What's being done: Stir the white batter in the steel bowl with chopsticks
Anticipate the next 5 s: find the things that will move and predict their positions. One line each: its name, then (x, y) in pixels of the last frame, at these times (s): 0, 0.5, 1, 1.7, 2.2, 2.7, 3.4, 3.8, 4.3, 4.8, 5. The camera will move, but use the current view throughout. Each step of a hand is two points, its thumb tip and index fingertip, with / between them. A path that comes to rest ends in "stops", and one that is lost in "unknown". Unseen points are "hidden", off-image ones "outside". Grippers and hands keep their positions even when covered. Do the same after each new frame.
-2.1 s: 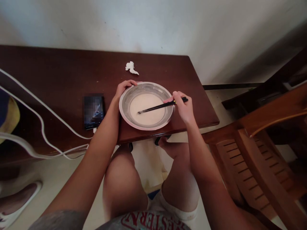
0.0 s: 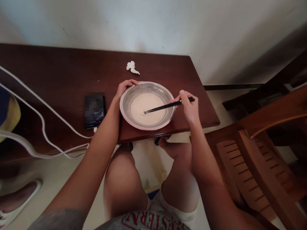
pair of black chopsticks: (169, 105) (163, 102) (173, 101) (169, 101) (171, 105) (163, 104) (164, 103) (167, 102) (172, 105) (163, 105) (171, 104)
right hand: (181, 89)/(175, 102) (172, 95)/(170, 103) (184, 89)/(178, 101) (180, 90)/(175, 101) (182, 89)/(176, 103) (175, 93)/(170, 103) (176, 92)/(172, 103) (177, 91)/(173, 101) (183, 89)/(176, 102) (176, 92)/(171, 103) (183, 88)/(176, 102)

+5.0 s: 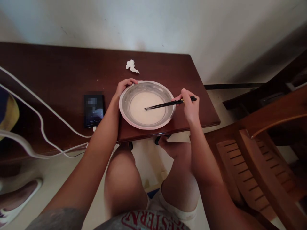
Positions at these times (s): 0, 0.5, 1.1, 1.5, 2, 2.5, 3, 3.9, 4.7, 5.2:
pair of black chopsticks: (171, 103) (162, 103) (169, 104) (164, 104) (166, 100) (169, 103) (167, 101) (169, 104) (163, 103) (169, 101)
right hand: (183, 87)/(176, 101) (174, 92)/(169, 102) (179, 89)/(174, 102) (177, 90)/(172, 102) (176, 91)/(172, 101) (180, 88)/(174, 101) (178, 90)/(173, 101) (181, 89)/(175, 102) (176, 92)/(170, 102) (179, 89)/(174, 101)

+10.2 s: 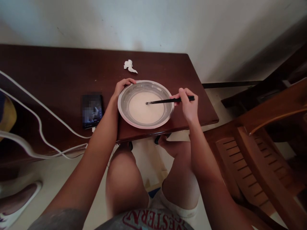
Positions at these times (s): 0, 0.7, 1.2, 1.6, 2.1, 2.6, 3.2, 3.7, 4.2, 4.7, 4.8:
pair of black chopsticks: (170, 101) (170, 101) (165, 105) (162, 105) (168, 100) (169, 105) (168, 101) (168, 105) (164, 101) (170, 103) (164, 104)
right hand: (179, 88)/(176, 100) (179, 89)/(176, 101) (175, 90)/(173, 102) (173, 92)/(172, 103) (178, 90)/(176, 101) (178, 89)/(175, 102) (177, 89)/(175, 101) (177, 90)/(175, 102) (173, 91)/(173, 101) (179, 88)/(176, 101) (175, 90)/(172, 101)

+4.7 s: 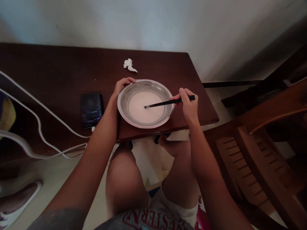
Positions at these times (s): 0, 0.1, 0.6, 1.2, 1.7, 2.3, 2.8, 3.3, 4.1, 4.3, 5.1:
pair of black chopsticks: (170, 102) (164, 104) (167, 100) (162, 103) (169, 101) (164, 103) (171, 103) (163, 105) (171, 99) (167, 99) (164, 114)
right hand: (178, 87)/(175, 100) (174, 89)/(172, 101) (177, 89)/(174, 100) (171, 91)/(170, 101) (178, 88)/(176, 100) (174, 91)/(172, 101) (180, 88)/(177, 100) (173, 91)/(172, 102) (182, 81)/(178, 96) (178, 80)/(175, 94) (177, 103)/(175, 110)

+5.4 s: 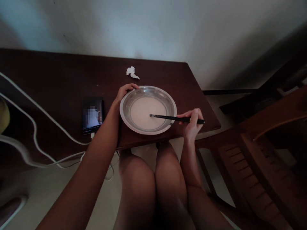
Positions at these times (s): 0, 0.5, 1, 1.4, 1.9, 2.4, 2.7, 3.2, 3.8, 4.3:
pair of black chopsticks: (177, 119) (170, 120) (166, 115) (164, 114) (173, 115) (176, 117) (168, 113) (171, 113) (175, 118) (175, 118)
right hand: (193, 108)/(185, 117) (187, 108)/(183, 114) (182, 109)/(184, 111) (181, 109)/(179, 114) (189, 109)/(182, 116) (193, 109)/(182, 117) (181, 109)/(174, 115) (184, 109)/(177, 115) (194, 110)/(182, 118) (193, 110)/(180, 118)

